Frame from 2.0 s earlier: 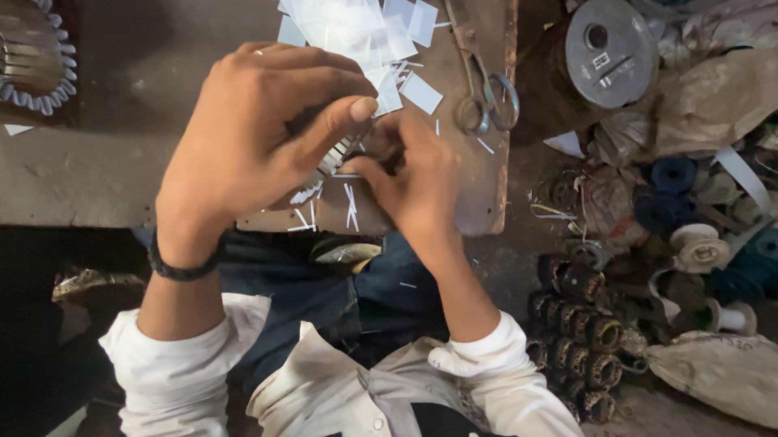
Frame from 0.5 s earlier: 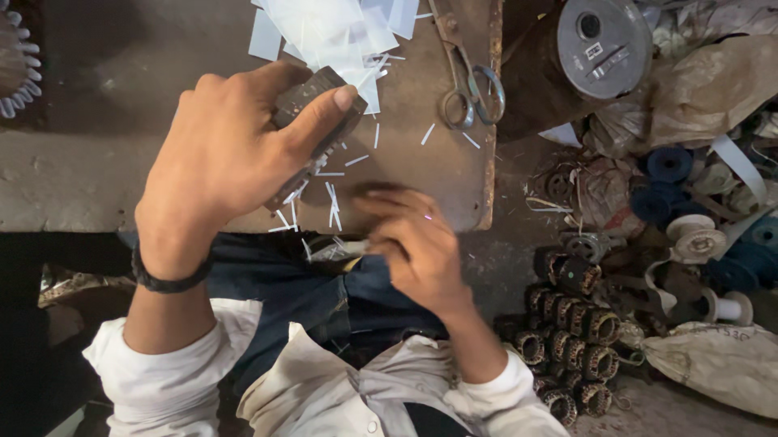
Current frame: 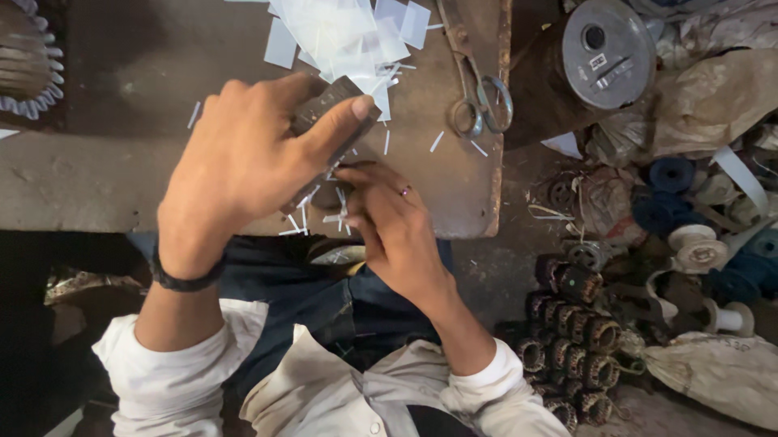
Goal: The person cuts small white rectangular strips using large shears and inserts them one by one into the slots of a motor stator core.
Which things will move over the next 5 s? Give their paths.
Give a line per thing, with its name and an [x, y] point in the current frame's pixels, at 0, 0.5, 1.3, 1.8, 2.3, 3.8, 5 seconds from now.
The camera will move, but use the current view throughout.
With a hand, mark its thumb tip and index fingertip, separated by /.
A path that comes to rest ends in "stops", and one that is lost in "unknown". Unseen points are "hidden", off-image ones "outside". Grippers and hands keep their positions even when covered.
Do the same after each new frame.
white insulation strip: hidden [367, 246] [367, 260] [350, 283] [369, 238] [350, 158] [346, 170]
left hand: [362, 107]/[307, 129] [343, 261]/[316, 235] [358, 269]/[352, 255] [343, 287]/[348, 284] [235, 222]/[222, 196] [331, 147]/[314, 110] [332, 149]/[316, 119]
right hand: [354, 216]/[352, 199] [394, 234]/[388, 225] [390, 243]/[394, 245] [369, 284]/[361, 264] [386, 240]/[384, 225] [364, 167]/[366, 154] [368, 178]/[365, 166]

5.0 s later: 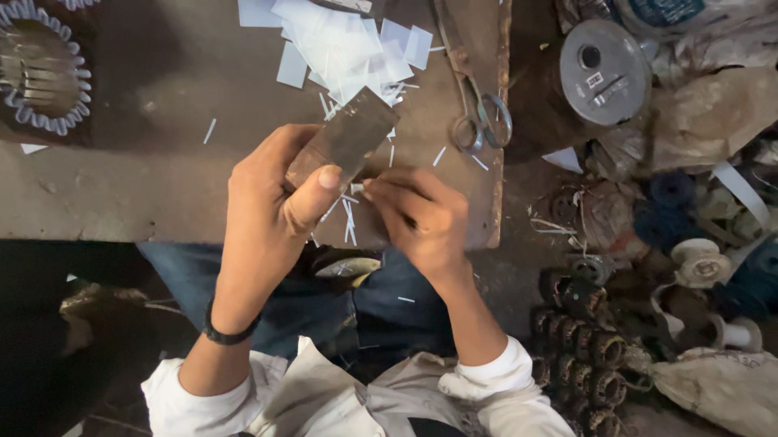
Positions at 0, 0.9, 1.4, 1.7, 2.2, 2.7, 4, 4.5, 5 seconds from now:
rusty metal stator core: [340, 146] [341, 144] [339, 144] [334, 145] [303, 179] [310, 179] [310, 179] [310, 179] [329, 155]
white insulation strip: hidden hidden hidden hidden [385, 157] [387, 150] [382, 284] [383, 252] [362, 186]
left hand: [343, 167]/[327, 137] [347, 169]/[322, 133] [340, 166]/[322, 127] [323, 169]/[315, 126] [263, 233]/[252, 140] [290, 269]/[285, 265] [369, 285]/[374, 284] [225, 263]/[233, 240] [316, 199]/[305, 173]
right hand: [376, 193]/[373, 181] [369, 199]/[382, 175] [372, 176]/[390, 155] [373, 165]/[391, 138] [399, 185]/[403, 153] [388, 156]/[405, 132] [399, 271]/[395, 268] [396, 248]/[394, 234] [373, 195]/[380, 184]

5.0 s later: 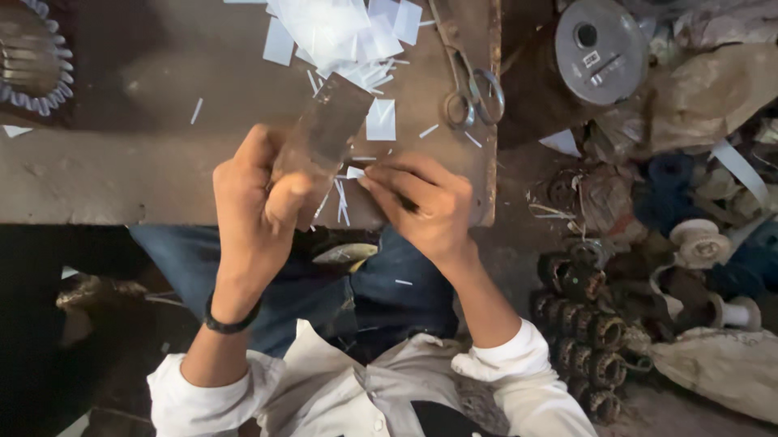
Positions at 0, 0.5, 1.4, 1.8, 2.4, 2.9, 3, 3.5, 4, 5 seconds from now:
rusty metal stator core: [321, 140] [331, 135] [329, 133] [329, 131] [289, 191] [289, 191] [289, 191] [289, 191] [289, 191] [272, 184]
white insulation strip: [381, 120] [381, 120] [381, 120] [381, 120] [390, 225] [392, 258] [386, 257] [388, 264] [386, 267] [325, 211]
left hand: [308, 183]/[297, 159] [318, 153]/[307, 145] [328, 155]/[302, 101] [326, 154]/[304, 93] [257, 259]/[172, 189] [376, 269]/[371, 256] [375, 272]/[370, 257] [366, 269]/[374, 267] [375, 269]/[378, 256] [319, 180]/[251, 116]
right hand: [367, 181]/[374, 170] [365, 164]/[370, 155] [366, 180]/[370, 148] [375, 150]/[395, 122] [396, 241]/[392, 232] [407, 244]/[411, 241] [406, 244]/[408, 241] [408, 236]/[418, 244] [404, 257]/[397, 246] [331, 215]/[337, 205]

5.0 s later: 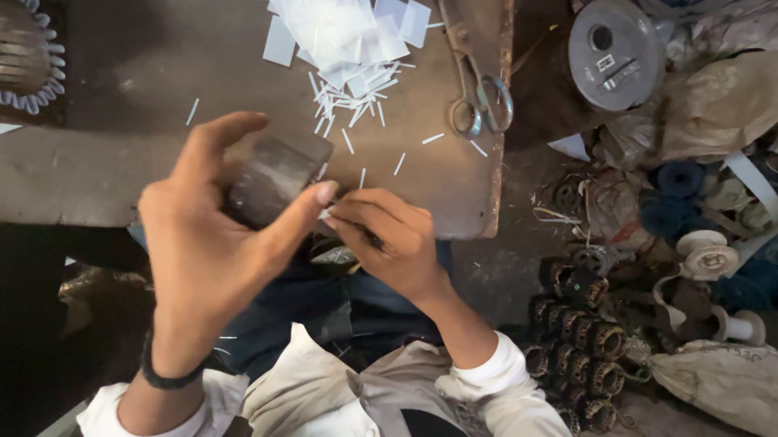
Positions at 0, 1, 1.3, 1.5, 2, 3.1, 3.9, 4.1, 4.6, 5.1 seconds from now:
rusty metal stator core: [275, 185] [272, 195] [266, 196] [258, 195] [264, 182] [285, 175] stops
white insulation strip: [327, 214] [317, 221] [309, 218] hidden hidden hidden hidden hidden hidden hidden
white insulation strip: hidden hidden hidden hidden hidden hidden [388, 116] [386, 167] [382, 277] [373, 277]
thin white offcut: hidden hidden hidden hidden hidden [248, 155] [173, 118] stops
left hand: [322, 183]/[256, 116] [304, 213]/[245, 144] [296, 216]/[234, 147] [288, 209]/[236, 145] [295, 183]/[241, 114] [245, 164]/[245, 161] [159, 237]/[151, 232] [221, 265]/[217, 260] [379, 281]/[366, 262] [361, 283]/[355, 273]
right hand: [333, 217]/[339, 207] [317, 227]/[321, 207] [320, 209]/[338, 184] [304, 200]/[332, 183] [303, 208]/[325, 186] [327, 182]/[328, 172] [399, 157]/[401, 131] [382, 225]/[393, 188] [402, 256]/[407, 256] [398, 262]/[395, 267]

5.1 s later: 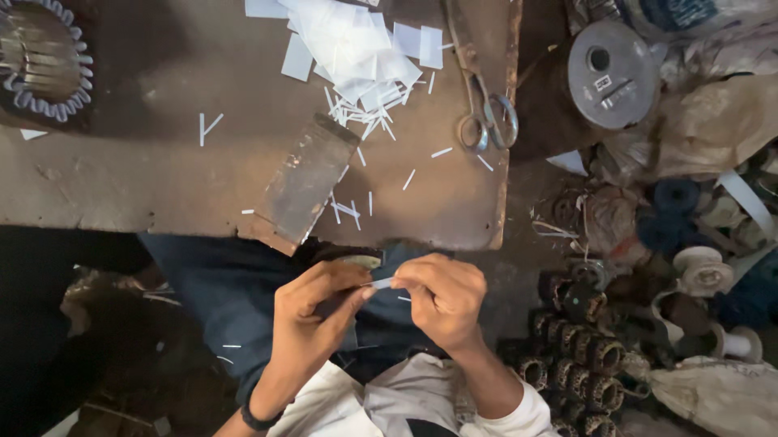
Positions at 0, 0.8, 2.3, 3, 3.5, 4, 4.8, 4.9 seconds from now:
rusty metal stator core: [301, 185] [301, 185] [346, 139] [345, 125] [344, 132] [333, 140] [270, 220] [279, 202]
white insulation strip: [382, 284] [363, 291] [367, 166] hidden hidden hidden hidden hidden
white insulation strip: [432, 47] [432, 47] [432, 47] [432, 47] [432, 47] [432, 47] [443, 82] [439, 127]
left hand: [369, 290]/[364, 279] [344, 300]/[340, 274] [377, 129]/[317, 158] [387, 115]/[326, 123] [379, 122]/[319, 137] [346, 139]/[318, 114] [216, 241]/[250, 222] [222, 229]/[255, 213]
right hand: [406, 270]/[404, 275] [381, 285]/[376, 279] [373, 173]/[384, 161] [363, 180]/[369, 158] [371, 163]/[393, 154] [433, 107]/[445, 61] [427, 145]/[442, 106] [417, 194]/[437, 153]

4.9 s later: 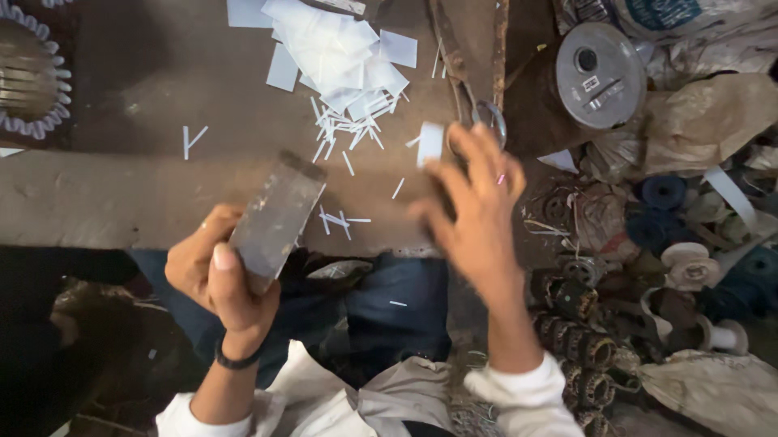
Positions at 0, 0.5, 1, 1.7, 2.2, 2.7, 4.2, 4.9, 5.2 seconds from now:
rusty metal stator core: [276, 221] [281, 209] [281, 209] [281, 209] [287, 199] [301, 186] [321, 172] stops
white insulation strip: [429, 144] [412, 275] [403, 297] [362, 313] [372, 272] [350, 218] [342, 206] [337, 202] hidden
left hand: [221, 250]/[252, 232] [347, 334]/[342, 311] [380, 304]/[378, 291] [354, 312]/[360, 312] [261, 265]/[260, 212] [321, 176]/[293, 214] [341, 133]/[296, 176] [341, 128]/[297, 177] [325, 114]/[283, 173]
right hand: [411, 207]/[429, 166] [423, 271]/[430, 271] [419, 283]/[419, 288] [383, 304]/[367, 292] [391, 260]/[388, 252] [361, 215]/[367, 203] [343, 212]/[349, 192] [338, 199]/[367, 182] [342, 200]/[348, 184]

